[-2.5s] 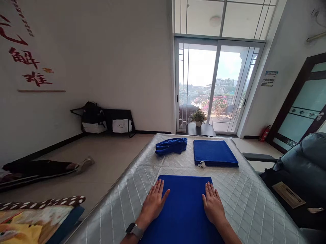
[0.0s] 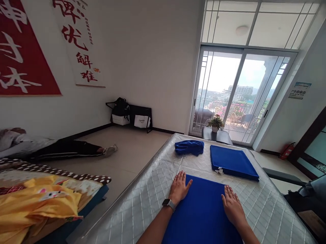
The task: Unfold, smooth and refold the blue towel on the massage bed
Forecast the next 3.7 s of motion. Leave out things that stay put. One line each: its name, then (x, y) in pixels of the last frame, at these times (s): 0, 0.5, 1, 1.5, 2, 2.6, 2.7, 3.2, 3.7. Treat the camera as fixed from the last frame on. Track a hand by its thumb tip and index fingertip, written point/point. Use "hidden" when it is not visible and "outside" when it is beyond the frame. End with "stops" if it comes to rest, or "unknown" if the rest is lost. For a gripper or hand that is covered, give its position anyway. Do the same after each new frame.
left hand: (191, 181)/(186, 172) (197, 184)/(192, 173) (225, 207)/(222, 193) (186, 196)/(183, 182) (188, 196)/(184, 182) (222, 228)/(223, 208) (228, 237)/(230, 215) (179, 215)/(180, 198) (178, 215)/(176, 197)
right hand: (223, 199)/(225, 189) (223, 204)/(225, 193) (225, 205)/(225, 194) (224, 204)/(226, 194) (223, 218)/(226, 204) (225, 225)/(226, 211) (225, 226)/(226, 212) (226, 225)/(227, 210) (226, 240)/(228, 222)

